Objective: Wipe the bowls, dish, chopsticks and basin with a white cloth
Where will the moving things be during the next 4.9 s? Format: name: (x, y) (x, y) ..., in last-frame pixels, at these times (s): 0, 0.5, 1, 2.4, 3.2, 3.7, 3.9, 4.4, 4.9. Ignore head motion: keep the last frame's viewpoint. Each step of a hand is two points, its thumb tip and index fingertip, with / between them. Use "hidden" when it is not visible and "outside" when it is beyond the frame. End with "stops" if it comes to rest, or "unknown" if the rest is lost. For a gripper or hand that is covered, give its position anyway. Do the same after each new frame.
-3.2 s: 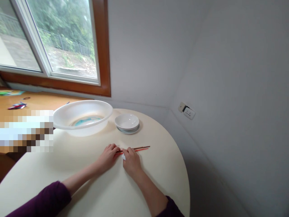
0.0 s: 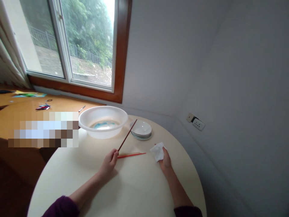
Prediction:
white cloth: (157, 152) (156, 159) (150, 168) (131, 165) (130, 160) (153, 148) (153, 149) (154, 150) (151, 150)
dark brown chopstick: (126, 138) (125, 152) (125, 155) (141, 155) (141, 153) (138, 159) (138, 158) (135, 158) (126, 152)
left hand: (120, 152)/(117, 158) (123, 163)/(120, 168) (123, 165)/(120, 169) (133, 171)/(130, 174) (133, 165)/(129, 170) (131, 164)/(127, 171) (131, 164)/(128, 170) (129, 161)/(127, 164) (118, 153)/(120, 151)
right hand: (162, 147)/(157, 145) (158, 153)/(157, 151) (152, 159)/(153, 160) (139, 163)/(132, 162) (130, 159)/(128, 157) (153, 147)/(153, 146) (155, 148)/(156, 145) (157, 148)/(157, 147) (154, 149)/(155, 149)

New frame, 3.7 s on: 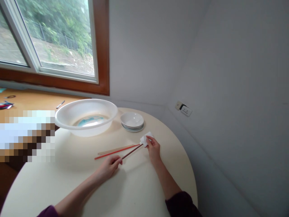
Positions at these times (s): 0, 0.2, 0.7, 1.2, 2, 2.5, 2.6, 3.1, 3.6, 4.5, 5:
white cloth: (146, 139) (146, 140) (148, 140) (144, 141) (125, 160) (130, 148) (129, 149) (124, 150) (125, 150) (123, 152) (122, 155)
dark brown chopstick: (132, 152) (131, 152) (129, 152) (119, 147) (101, 144) (114, 142) (119, 139) (125, 146) (128, 147) (129, 150) (129, 153)
left hand: (125, 159)/(122, 166) (125, 159)/(122, 165) (122, 156)/(121, 159) (110, 150)/(112, 147) (116, 151)/(119, 155) (116, 151)/(114, 160) (117, 151)/(114, 160) (122, 155)/(119, 164) (123, 158)/(119, 165) (124, 161)/(120, 169) (122, 163)/(119, 172)
right hand: (146, 138)/(146, 137) (148, 138)/(149, 136) (150, 138)/(150, 137) (147, 140)/(148, 140) (127, 158)/(128, 159) (135, 149)/(136, 146) (134, 151)/(135, 146) (130, 155)/(129, 144) (127, 156)/(126, 149) (125, 164)/(122, 158) (121, 167)/(120, 164)

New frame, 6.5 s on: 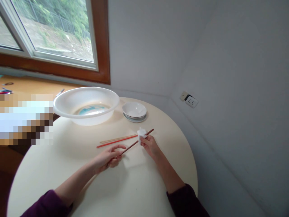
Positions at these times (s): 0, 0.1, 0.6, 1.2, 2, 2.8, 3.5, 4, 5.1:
white cloth: (142, 134) (145, 133) (151, 130) (152, 129) (153, 132) (151, 136) (142, 146) (142, 152) (151, 147)
dark brown chopstick: (132, 146) (132, 146) (131, 148) (131, 147) (126, 136) (118, 140) (116, 147) (107, 145) (125, 140)
left hand: (124, 151)/(126, 149) (124, 152)/(127, 148) (125, 154)/(129, 150) (124, 154)/(128, 149) (118, 147)/(122, 148) (116, 150)/(117, 154) (121, 153)/(119, 156) (122, 149)/(121, 148) (117, 143)/(119, 142)
right hand: (140, 138)/(141, 139) (143, 135)/(144, 137) (150, 132)/(150, 131) (150, 131)/(149, 135) (153, 131)/(154, 132) (149, 135)/(152, 134) (143, 138)/(145, 140) (141, 146)/(142, 144) (148, 132)/(150, 137)

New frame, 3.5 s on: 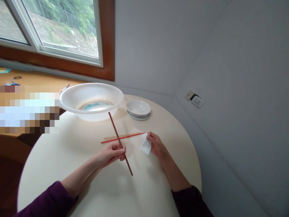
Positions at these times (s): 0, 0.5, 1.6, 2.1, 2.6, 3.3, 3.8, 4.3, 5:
white cloth: (146, 144) (146, 150) (155, 145) (165, 143) (168, 145) (168, 145) (166, 146) (164, 143) (159, 137)
dark brown chopstick: (121, 143) (111, 141) (129, 137) (140, 139) (144, 142) (145, 142) (146, 143) (148, 144) (150, 142)
left hand: (125, 150)/(124, 153) (126, 146)/(125, 145) (122, 140)/(123, 139) (127, 145)/(128, 143) (126, 149)/(127, 149) (126, 150)/(130, 151) (127, 149)/(130, 151) (129, 149)/(131, 149) (113, 139)/(115, 141)
right hand: (147, 136)/(149, 138) (145, 144)/(146, 142) (153, 130)/(154, 135) (163, 129)/(165, 134) (164, 133)/(167, 139) (165, 132)/(166, 139) (166, 134)/(166, 138) (166, 135)/(166, 138) (160, 131)/(162, 127)

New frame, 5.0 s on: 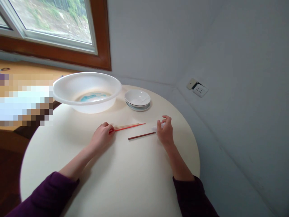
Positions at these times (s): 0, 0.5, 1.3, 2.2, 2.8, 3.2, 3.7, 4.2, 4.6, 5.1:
white cloth: (159, 127) (158, 125) (137, 136) (137, 135) (139, 134) (139, 135) (141, 136) (147, 134) (156, 128) (162, 125)
red chopstick: (125, 128) (124, 127) (141, 127) (146, 131) (147, 132) (148, 132) (151, 133) (148, 136) (146, 137) (143, 137)
left hand: (112, 131)/(114, 132) (112, 131)/(114, 132) (125, 137)/(125, 140) (129, 141)/(126, 146) (131, 144)/(127, 148) (132, 144)/(127, 148) (132, 144)/(128, 149) (132, 143)/(127, 148) (130, 143)/(126, 149) (128, 142)/(126, 147)
right hand: (159, 121)/(162, 117) (159, 125)/(162, 118) (143, 127)/(142, 125) (133, 135)/(134, 131) (136, 130)/(136, 131) (136, 132)/(136, 132) (139, 134)/(138, 134) (147, 129)/(146, 132) (157, 124)/(157, 128) (163, 122)/(163, 125)

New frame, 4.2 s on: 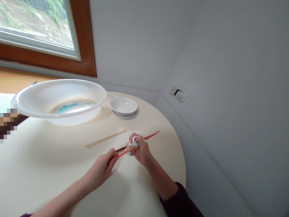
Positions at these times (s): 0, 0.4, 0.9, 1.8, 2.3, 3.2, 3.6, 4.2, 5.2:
white cloth: (133, 144) (143, 137) (149, 133) (150, 133) (150, 133) (151, 133) (153, 132) (153, 131) (149, 133)
red chopstick: (135, 146) (132, 147) (130, 148) (130, 148) (130, 148) (130, 148) (130, 148) (129, 147) (125, 146)
left hand: (118, 156)/(113, 163) (116, 156)/(112, 163) (114, 155)/(112, 161) (114, 155)/(112, 162) (115, 155)/(112, 161) (114, 156)/(112, 161) (114, 156)/(111, 161) (113, 155)/(111, 160) (113, 150)/(111, 156)
right hand: (133, 139)/(133, 142) (143, 132)/(143, 137) (149, 129)/(149, 133) (148, 130)/(149, 134) (149, 129)/(150, 133) (151, 129)/(152, 134) (154, 129)/(154, 133) (154, 129)/(154, 133) (149, 131)/(146, 133)

